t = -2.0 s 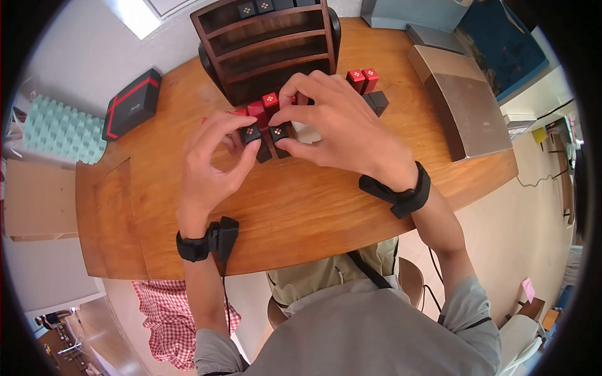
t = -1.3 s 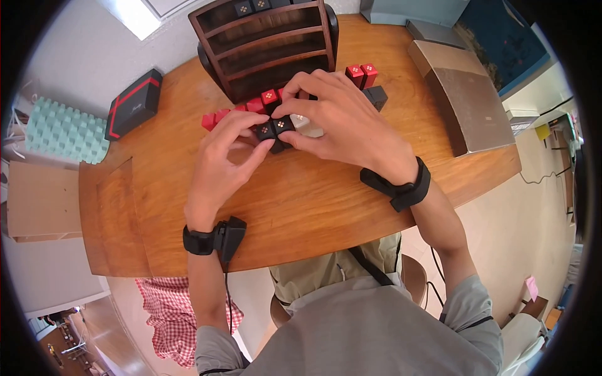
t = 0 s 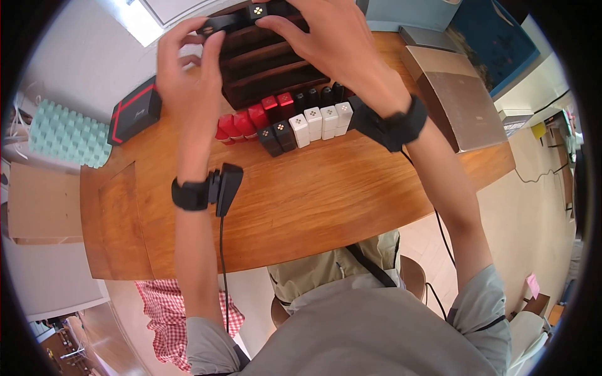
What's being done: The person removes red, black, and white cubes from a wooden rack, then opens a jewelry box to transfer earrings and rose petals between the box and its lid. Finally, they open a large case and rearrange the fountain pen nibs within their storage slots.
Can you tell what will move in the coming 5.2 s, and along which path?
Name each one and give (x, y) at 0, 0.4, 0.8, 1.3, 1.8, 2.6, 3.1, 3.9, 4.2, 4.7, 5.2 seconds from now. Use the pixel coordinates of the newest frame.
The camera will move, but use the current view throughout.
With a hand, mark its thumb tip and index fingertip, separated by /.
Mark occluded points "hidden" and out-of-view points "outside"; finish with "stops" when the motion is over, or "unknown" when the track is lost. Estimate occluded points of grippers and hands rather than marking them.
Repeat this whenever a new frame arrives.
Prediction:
black lipstick with clover emblem: (215, 26) (210, 128) (237, 143) (243, 146) (241, 149) (244, 153) stops
black lipstick with clover emblem: (258, 12) (245, 132) (255, 142) (257, 141) (254, 143) stops
plain black square lipstick: (279, 13) (279, 13) (279, 13) (279, 13) (279, 13) (279, 13) (275, 8) (181, 131) (203, 149) (215, 156) (213, 159)
plain black square lipstick: (298, 10) (298, 10) (298, 10) (298, 10) (298, 10) (298, 10) (295, 6) (209, 137) (220, 154) (229, 151) (229, 153)
left hand: (218, 31)/(204, 19) (194, 118)/(192, 99) (236, 144)/(237, 127) (245, 153)/(243, 134) (247, 153)/(243, 135) (263, 26)/(264, 14) (281, 13)/outside (158, 126)/(161, 111) (202, 147)/(201, 133) (216, 159)/(215, 139) (220, 167)/(217, 147)
right hand: (270, 20)/outside (253, 139)/(249, 117) (261, 147)/(259, 130) (265, 147)/(258, 130) (266, 146)/(260, 129) (313, 19)/outside (308, 10)/outside (211, 138)/(208, 116) (225, 152)/(221, 137) (234, 154)/(225, 138) (235, 155)/(223, 139)

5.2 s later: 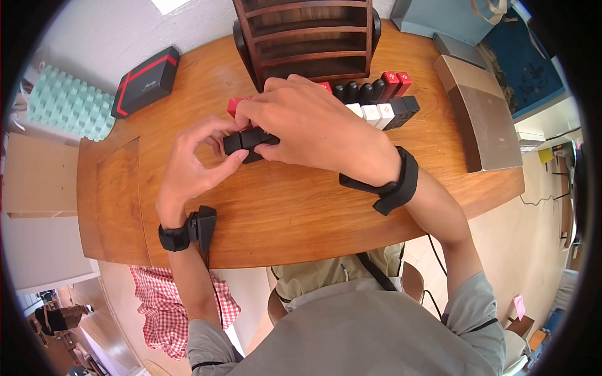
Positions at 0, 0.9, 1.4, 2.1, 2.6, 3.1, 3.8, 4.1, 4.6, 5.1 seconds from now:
glossy red lipstick: (234, 106) (234, 106) (235, 109) (199, 71) outside (249, 3) outside stops
glossy red lipstick: hidden hidden (251, 103) (255, 32) outside outside stops
glossy red lipstick: (273, 105) (273, 105) (273, 105) (273, 105) (273, 105) (273, 105) (273, 105) (273, 105) (271, 103) (250, 35)
glossy red lipstick: (291, 100) (291, 100) (291, 100) (291, 100) (291, 100) (291, 100) (291, 100) (291, 100) (289, 96) (290, 27)
left hand: (240, 154)/(238, 131) (218, 106)/(214, 87) (235, 112)/(237, 96) (173, 69)/(174, 51) (226, 7)/outside (248, 15)/outside (252, 42)/(257, 29) (271, 91)/(268, 78) (268, 115)/(262, 99) (247, 46)/(245, 31)
right hand: (260, 142)/(250, 123) (248, 104)/(251, 87) (252, 103)/(257, 101) (270, 33)/(270, 27) outside (292, 5)/outside (303, 12)/outside (291, 82)/(287, 66) (293, 97)/(290, 83) (296, 29)/(299, 15)

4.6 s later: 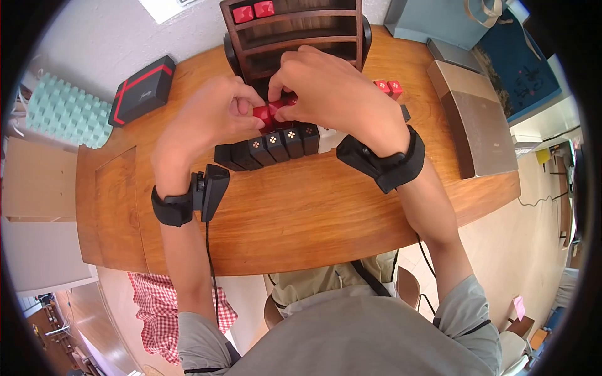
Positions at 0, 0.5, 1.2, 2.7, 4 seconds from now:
glossy red lipstick: (262, 117) (238, 52) (276, 11) (286, 6) (286, 6)
glossy red lipstick: (279, 110) (277, 42) (304, 4) stops
red lipstick with clover emblem: (296, 106) (296, 106) (296, 106) (294, 103) (243, 39)
red lipstick with clover emblem: (313, 104) (313, 104) (313, 104) (311, 101) (268, 40)
left hand: (259, 129)/(254, 112) (235, 63)/(234, 48) (277, 23)/outside (289, 111)/(286, 96) (245, 46)/(242, 31)
right hand: (283, 111)/(280, 96) (282, 46)/(285, 30) (311, 10)/outside (317, 106)/(316, 90) (277, 45)/(270, 30)

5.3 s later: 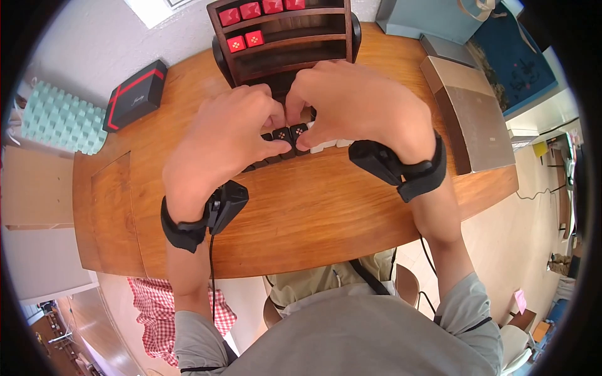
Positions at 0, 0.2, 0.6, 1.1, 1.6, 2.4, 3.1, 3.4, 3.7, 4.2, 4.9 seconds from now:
black lipstick with clover emblem: (282, 139) (280, 129) (254, 42) (267, 37) (272, 37) stops
black lipstick with clover emblem: (299, 137) (297, 127) (292, 37) (292, 29) stops
black lipstick with clover emblem: (259, 164) (259, 164) (259, 164) (259, 164) (259, 164) (259, 164) (244, 137) (217, 84) (221, 63) (241, 72) (243, 70)
black lipstick with clover emblem: (272, 158) (272, 158) (272, 158) (272, 158) (272, 158) (272, 158) (266, 122) (263, 65) (262, 61) (268, 65) (260, 66)
left hand: (276, 147)/(274, 121) (272, 140)/(270, 116) (258, 60)/(252, 35) (267, 49)/(265, 25) (267, 58)/(270, 29) (232, 126)/(226, 112) (236, 145)/(228, 127) (220, 93)/(213, 78) (228, 70)/(222, 52) (249, 81)/(243, 59) (232, 76)/(235, 62)
right hand: (305, 139)/(301, 115) (304, 133)/(301, 112) (295, 55)/(296, 25) (298, 36)/(293, 13) (300, 38)/(293, 19) (285, 94)/(286, 65) (274, 119)/(277, 104) (275, 75)/(276, 55) (274, 67)/(273, 43) (276, 68)/(275, 52) (281, 67)/(275, 57)

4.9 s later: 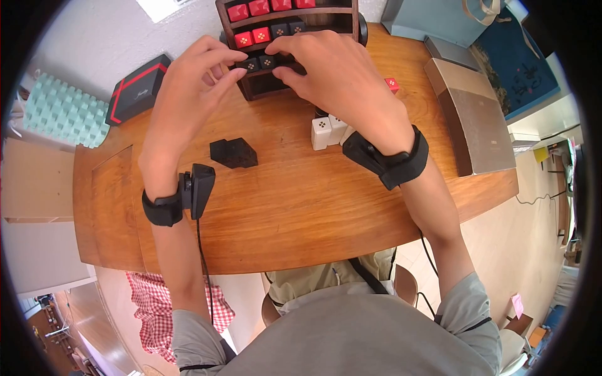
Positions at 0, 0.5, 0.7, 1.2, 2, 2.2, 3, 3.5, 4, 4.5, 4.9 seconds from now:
plain black square lipstick: (220, 153) (222, 149) (222, 140) (282, 33) (285, 58) stops
plain black square lipstick: (243, 152) (237, 150) (241, 142) (313, 31) (303, 58) (304, 56) stops
white lipstick with clover emblem: (321, 133) (321, 133) (321, 133) (321, 133) (321, 133) (321, 133) (321, 133) (321, 126) (251, 91) (256, 97) (258, 95)
white lipstick with clover emblem: (337, 130) (337, 130) (337, 130) (337, 130) (337, 130) (337, 130) (337, 130) (338, 124) (290, 84) (271, 85) (272, 91)
left hand: (239, 72)/(242, 58) (223, 162)/(220, 137) (223, 154)/(219, 129) (275, 50)/(273, 24) (283, 68)/(281, 48) (282, 70)/(283, 53) (313, 122)/(306, 95) (319, 130)/(310, 111) (236, 94)/(231, 81) (250, 111)/(249, 91) (258, 106)/(256, 86)
right hand: (288, 64)/(282, 54) (236, 160)/(232, 135) (243, 146)/(245, 130) (320, 37)/(320, 17) (314, 50)/(309, 45) (320, 48)/(310, 47) (330, 74)/(316, 56) (347, 116)/(331, 97) (304, 89)/(293, 66) (293, 88)/(284, 77) (290, 97)/(278, 83)

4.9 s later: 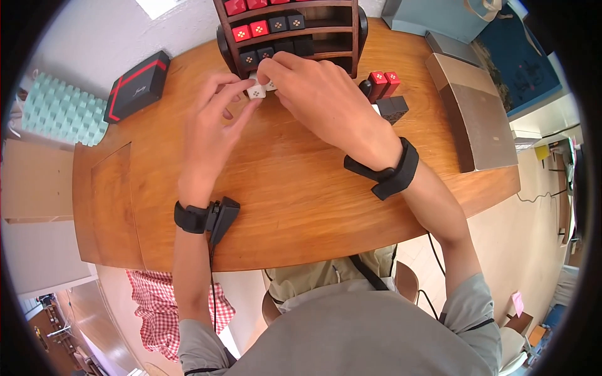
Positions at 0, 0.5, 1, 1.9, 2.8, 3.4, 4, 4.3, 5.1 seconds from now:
white lipstick with clover emblem: (256, 89) (257, 82) (260, 77) (260, 77) (260, 77) (260, 77) (260, 77) (260, 77) hidden
white lipstick with clover emblem: (270, 86) (273, 80) (273, 73) (273, 73) (273, 73) (273, 73) (273, 73) (273, 73) hidden
white lipstick with clover emblem: (354, 123) (354, 123) (354, 123) (354, 123) (354, 123) (354, 123) (354, 123) (358, 118) (329, 75)
white lipstick with clover emblem: (371, 119) (371, 119) (371, 119) (371, 119) (371, 119) (371, 119) (371, 119) (371, 127) (365, 57)
round glossy black lipstick: hidden hidden (325, 98) (289, 81) (287, 76) (289, 73) (289, 73) (289, 73) hidden
round glossy black lipstick: hidden hidden (338, 98) (309, 62) (305, 71) (305, 71) (305, 71) (305, 71) hidden
left hand: (256, 100)/(254, 81) (247, 92)/(251, 74) (322, 100)/(320, 84) (287, 91)/(287, 79) (283, 92)/(284, 81) (284, 92)/(284, 85) (352, 125)/(348, 106) (353, 126)/(351, 109) (318, 88)/(319, 64)
right hand: (288, 91)/(275, 77) (298, 79)/(284, 71) (343, 85)/(342, 70) (314, 64)/(314, 47) (328, 55)/(328, 48) (317, 77)/(313, 74) (372, 86)/(371, 75) (370, 115)/(372, 96) (362, 64)/(359, 41)

